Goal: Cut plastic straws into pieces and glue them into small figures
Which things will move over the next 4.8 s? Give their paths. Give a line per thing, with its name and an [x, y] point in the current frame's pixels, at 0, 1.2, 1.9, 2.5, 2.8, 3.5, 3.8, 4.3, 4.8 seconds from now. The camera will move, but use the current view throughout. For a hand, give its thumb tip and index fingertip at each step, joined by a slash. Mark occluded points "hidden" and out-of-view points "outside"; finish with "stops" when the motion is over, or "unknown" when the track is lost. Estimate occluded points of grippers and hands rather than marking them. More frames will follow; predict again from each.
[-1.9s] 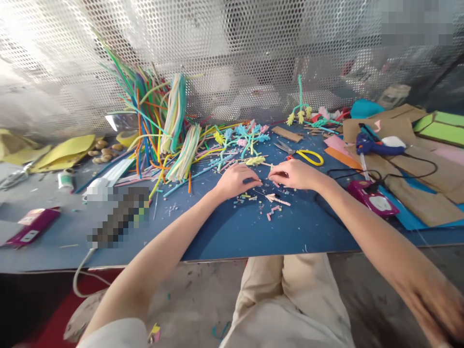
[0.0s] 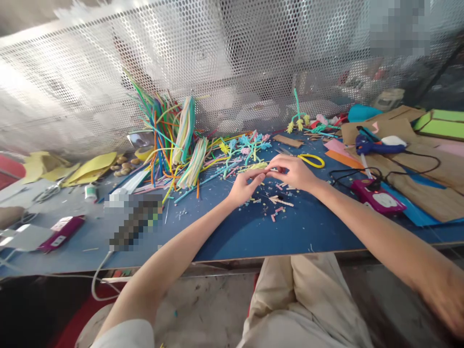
left hand: [265, 177]/[269, 174] [271, 190]/[275, 170] stops
right hand: [270, 176]/[267, 172] [277, 171]/[274, 172] [274, 170]/[273, 170] [273, 170]/[272, 170] [275, 170]/[273, 171] stops

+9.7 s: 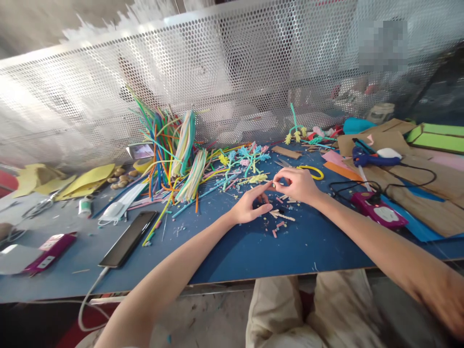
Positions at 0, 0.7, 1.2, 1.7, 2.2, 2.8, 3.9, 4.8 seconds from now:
blue hot glue gun: [368, 159] [368, 159] [368, 159] [368, 159] [368, 159] [368, 159] [368, 159] [373, 139]
left hand: [272, 208]/[276, 181] [271, 204]/[275, 180] [263, 192]/[268, 183] [257, 188]/[260, 187] [263, 193]/[261, 193] [264, 193]/[265, 194] [271, 207]/[274, 206] [274, 211]/[273, 209]
right hand: [278, 183]/[276, 184] [279, 181]/[278, 181] [277, 190]/[268, 187] [275, 199]/[261, 189] [277, 198]/[270, 196] [285, 202]/[283, 202] [290, 189]/[289, 190] unknown

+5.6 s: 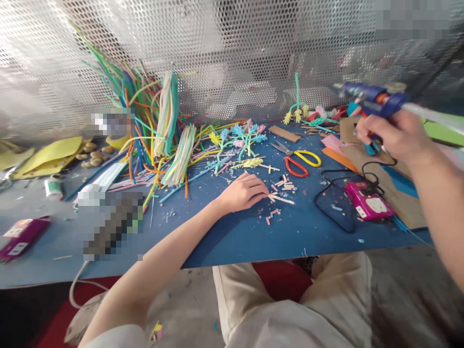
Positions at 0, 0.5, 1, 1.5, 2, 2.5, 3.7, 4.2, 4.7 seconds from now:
blue hot glue gun: [377, 100] [318, 178] [316, 181] [314, 184] [313, 184] [313, 185] [328, 173] [368, 135] [364, 144]
small pink straw figure: [274, 197] [271, 191] [272, 190] [273, 191] [274, 191] [274, 192] [268, 182] [268, 181] [264, 175]
left hand: [266, 196]/[267, 195] [261, 192]/[265, 191] [261, 191]/[267, 190] [262, 192]/[270, 188] [262, 192]/[270, 190] [263, 193]/[270, 191] [260, 185]/[263, 184] [259, 183]/[262, 181] [256, 179]/[260, 174]
right hand: [361, 120]/[356, 122] [309, 195]/[311, 186] unknown

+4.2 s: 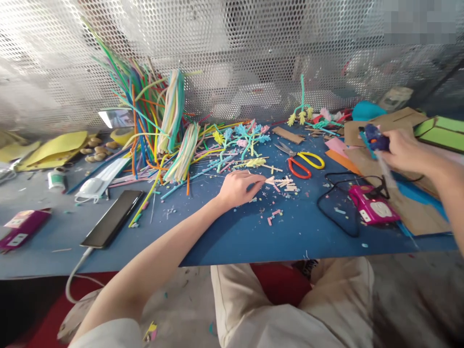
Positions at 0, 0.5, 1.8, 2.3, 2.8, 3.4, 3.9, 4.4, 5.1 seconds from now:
blue hot glue gun: [375, 138] [373, 148] stops
short pale straw piece: hidden hidden [294, 156] [284, 175] [282, 180] [282, 181] [281, 180] [278, 179] [277, 182]
right hand: [371, 151]/[381, 134] [295, 178]/[296, 177] [303, 161]/[295, 161] [294, 176]/[293, 178] [290, 180]/[290, 183] [289, 182]/[290, 184] [288, 183]/[288, 182] [286, 182]/[285, 183] [284, 184]/[282, 181]

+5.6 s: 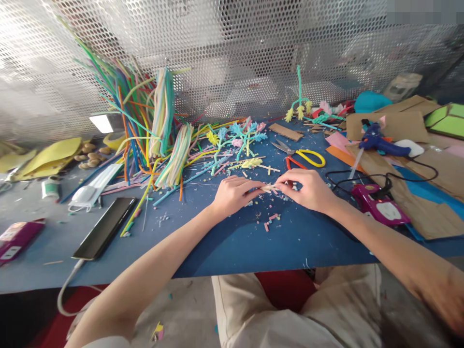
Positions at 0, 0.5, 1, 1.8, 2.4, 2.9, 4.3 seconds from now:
red and yellow handled scissors: [296, 157] [296, 157] [296, 157] [293, 159] [300, 161] [308, 159] [290, 169]
small pink straw figure: [268, 188] [269, 189] [269, 190] [263, 174] [261, 155] [259, 161] [249, 152]
left hand: [263, 192]/[263, 187] [262, 193]/[264, 188] [262, 193]/[264, 188] [255, 180]/[256, 177] [251, 163]/[253, 161] [248, 167]/[250, 165] [242, 160]/[242, 156]
right hand: [280, 186]/[278, 189] [281, 187]/[278, 191] [287, 178]/[287, 184] [301, 166]/[302, 158] [305, 167]/[307, 161] [302, 162]/[310, 165] [281, 172]/[293, 167]

